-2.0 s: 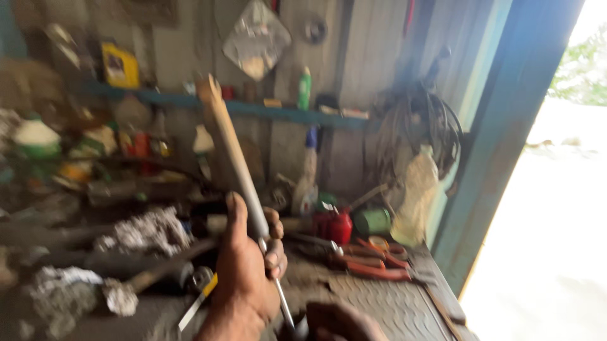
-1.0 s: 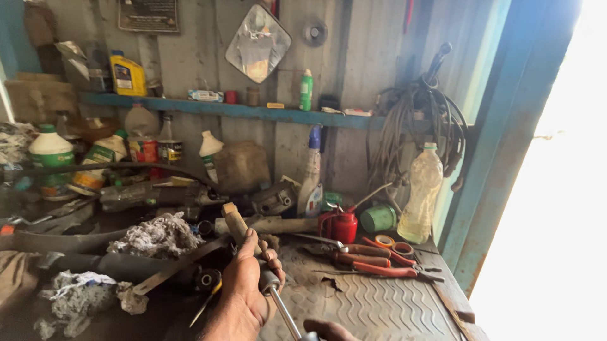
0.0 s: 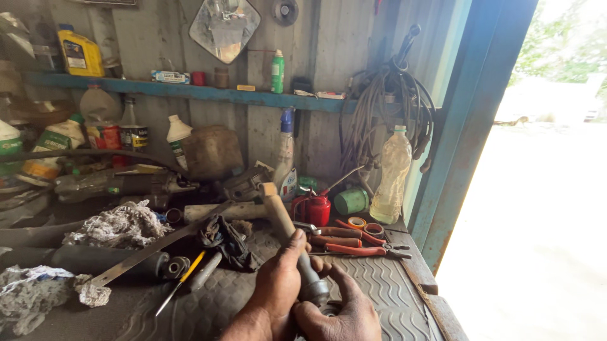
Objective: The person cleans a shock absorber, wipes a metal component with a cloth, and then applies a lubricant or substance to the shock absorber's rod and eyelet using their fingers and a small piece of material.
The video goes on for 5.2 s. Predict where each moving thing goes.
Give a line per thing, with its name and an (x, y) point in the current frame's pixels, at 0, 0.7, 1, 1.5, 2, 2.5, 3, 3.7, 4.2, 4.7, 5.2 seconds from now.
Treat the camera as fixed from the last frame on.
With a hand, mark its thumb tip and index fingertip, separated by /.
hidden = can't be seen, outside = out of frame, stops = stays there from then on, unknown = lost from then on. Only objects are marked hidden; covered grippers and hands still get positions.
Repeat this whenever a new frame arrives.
slim grey-tan shock absorber: (297, 248) (252, 245) (257, 245) (253, 258) (246, 258) (260, 262) (266, 266) (268, 268) (266, 265) (268, 266) (277, 258)
small piece of sandpaper: hidden (349, 284) (351, 270) (348, 273) (335, 283) hidden hidden hidden hidden hidden (311, 290)
left hand: (295, 231)/(308, 247) (239, 218)/(264, 230) (250, 229)/(266, 237) (254, 223)/(261, 234) (227, 220)/(251, 224) (245, 224)/(269, 234) (262, 223)/(273, 239) (267, 226)/(276, 242) (255, 220)/(270, 237) (258, 222)/(271, 241) (273, 224)/(280, 236)
right hand: (304, 302)/(330, 268) (354, 272)/(359, 263) (354, 277)/(358, 259) (352, 278)/(348, 266) (339, 288)/(328, 276) (272, 328)/(267, 318) (281, 318)/(274, 308) (303, 313)/(294, 302) (312, 317)/(299, 307) (281, 331)/(267, 320) (320, 295)/(317, 279)

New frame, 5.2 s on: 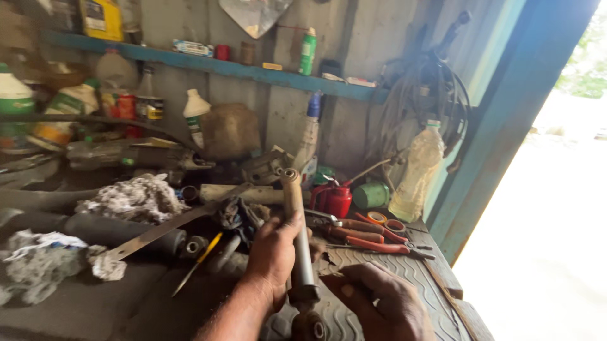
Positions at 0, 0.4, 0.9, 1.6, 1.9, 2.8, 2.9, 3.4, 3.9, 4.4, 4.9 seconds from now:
slim grey-tan shock absorber: (301, 248) (302, 252) (303, 262) (305, 265) (304, 265) (308, 264) (303, 267) (306, 272) (307, 273) (300, 269) (302, 265)
small piece of sandpaper: (336, 285) (283, 324) (288, 330) hidden hidden outside (303, 317) (301, 335) (297, 318) (293, 303) (290, 298)
left hand: (299, 212)/(304, 225) (311, 221)/(298, 226) (314, 230)/(299, 229) (311, 231)/(295, 230) (313, 233)/(295, 231) (316, 233)/(294, 225) (316, 236)/(295, 230) (317, 238)/(295, 230) (313, 241)/(298, 232) (306, 228)/(289, 236) (305, 226)/(296, 237)
right hand: (346, 292)/(342, 274) (320, 316)/(308, 303) (327, 326)/(313, 310) (346, 310)/(327, 297) (356, 327)/(332, 316) (337, 326)/(312, 325) (336, 324)/(309, 321) (336, 332)/(315, 323) (340, 330)/(319, 319) (329, 315)/(309, 307) (328, 319)/(310, 305)

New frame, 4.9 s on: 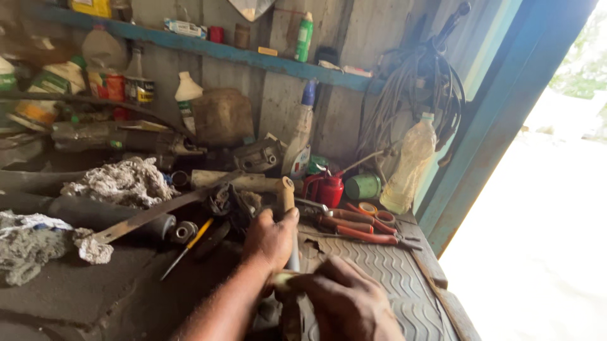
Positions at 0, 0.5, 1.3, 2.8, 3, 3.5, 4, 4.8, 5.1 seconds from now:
slim grey-tan shock absorber: (293, 251) (284, 250) (270, 245) (274, 232) (284, 242) (301, 261) (289, 280) (306, 295) (301, 297)
small piece of sandpaper: (281, 280) (273, 282) (295, 275) (332, 260) (356, 256) (361, 253) (363, 256) (386, 241) (346, 244)
left hand: (297, 213)/(288, 223) (283, 203)/(284, 216) (259, 193)/(272, 204) (268, 186)/(280, 214) (294, 202)/(289, 231) (309, 271)/(297, 252) (290, 288)/(286, 270) (289, 300)/(299, 285) (289, 301)/(303, 282)
right hand: (317, 301)/(299, 288) (309, 297)/(294, 290) (321, 283)/(305, 275) (349, 261)/(345, 248) (369, 263)/(367, 251) (371, 259)/(366, 247) (372, 258)/(370, 258) (392, 237)/(380, 239) (353, 259)/(348, 245)

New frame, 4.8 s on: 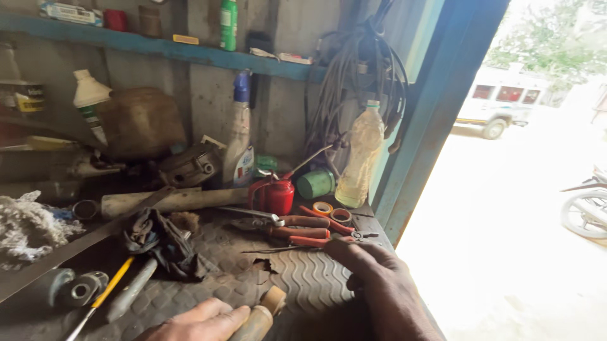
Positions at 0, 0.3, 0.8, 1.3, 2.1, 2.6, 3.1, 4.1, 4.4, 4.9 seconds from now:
slim grey-tan shock absorber: (254, 324) (248, 328) (244, 335) (249, 328) (245, 333) (238, 340) outside outside stops
small piece of sandpaper: (338, 252) (290, 267) (269, 278) (315, 266) (354, 266) (329, 283) (301, 301) (302, 268) (283, 281) (251, 300)
left hand: (233, 335)/(245, 312) (233, 337)/(250, 308) outside/(243, 309) outside/(244, 318) outside/(242, 305) outside/(227, 326) outside/(196, 337) outside/(197, 334) outside outside
right hand: (343, 247)/(331, 249) (299, 285)/(293, 268) (287, 326)/(269, 304) (328, 258)/(313, 260) (350, 267)/(349, 252) (305, 316)/(299, 302) (319, 319)/(305, 303) (311, 292)/(313, 286) (294, 304)/(295, 289) (256, 329)/(242, 307)

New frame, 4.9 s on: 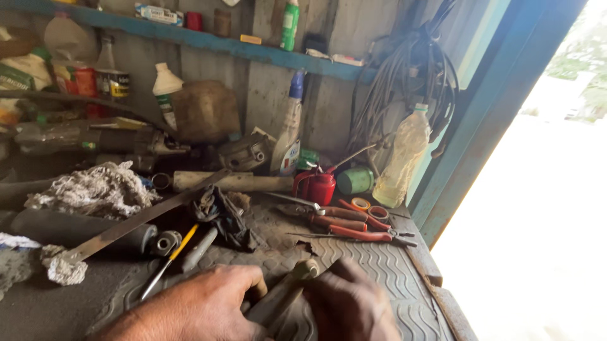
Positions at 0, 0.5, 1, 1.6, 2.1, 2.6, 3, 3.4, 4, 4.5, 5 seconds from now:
slim grey-tan shock absorber: (271, 303) (270, 303) (271, 304) (269, 300) (273, 303) (272, 309) (261, 309) (255, 318) (253, 317) (255, 312) (277, 303)
small piece of sandpaper: (303, 271) (305, 268) (304, 270) (347, 246) (351, 245) (347, 248) (343, 251) (292, 272) (290, 281) (373, 250) (359, 252)
left hand: (267, 337)/(253, 303) (263, 332)/(255, 305) (266, 336)/(254, 302) (264, 337)/(245, 301) (261, 322)/(260, 299) (244, 340)/(253, 310) (238, 327)/(257, 307) (241, 335)/(262, 312) (238, 329)/(256, 304) (240, 327)/(255, 294) (276, 320)/(257, 306)
right hand: (306, 295)/(297, 274) (304, 289)/(295, 274) (311, 282)/(299, 271) (350, 259)/(355, 250) (355, 258)/(359, 250) (350, 262)/(354, 254) (347, 268)/(348, 254) (299, 296)/(285, 277) (289, 307)/(276, 291) (369, 259)/(366, 250) (362, 259)/(364, 254)

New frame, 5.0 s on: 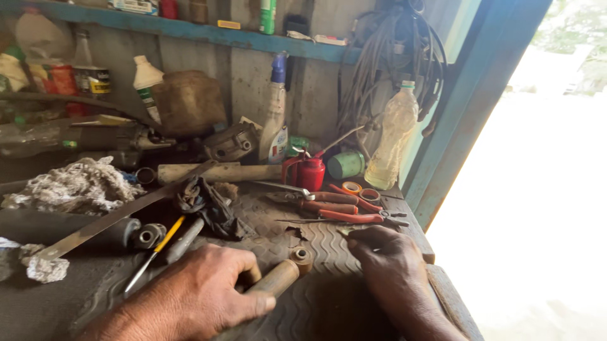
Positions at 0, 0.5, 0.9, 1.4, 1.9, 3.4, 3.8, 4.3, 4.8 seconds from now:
slim grey-tan shock absorber: (266, 288) (267, 285) (258, 295) (263, 287) (253, 292) (264, 310) (267, 305) (257, 292) (263, 285)
small piece of sandpaper: (348, 234) (343, 235) (340, 238) (329, 237) (283, 266) hidden (334, 245) (330, 241) (293, 265)
left hand: (265, 304)/(247, 292) (281, 298)/(249, 289) (254, 338)/(234, 293) (247, 322)/(231, 291) (241, 324)/(227, 296) (245, 328)/(227, 300) (242, 326)/(231, 312) (229, 336)/(219, 299) (251, 322)/(234, 292)
right hand: (351, 241)/(354, 236) (346, 242)/(350, 237) (348, 246)/(350, 238) (335, 254)/(331, 237) (292, 278)/(279, 250) (325, 265)/(314, 259) (343, 251)/(338, 239) (340, 248)/(337, 235) (315, 269)/(301, 250)

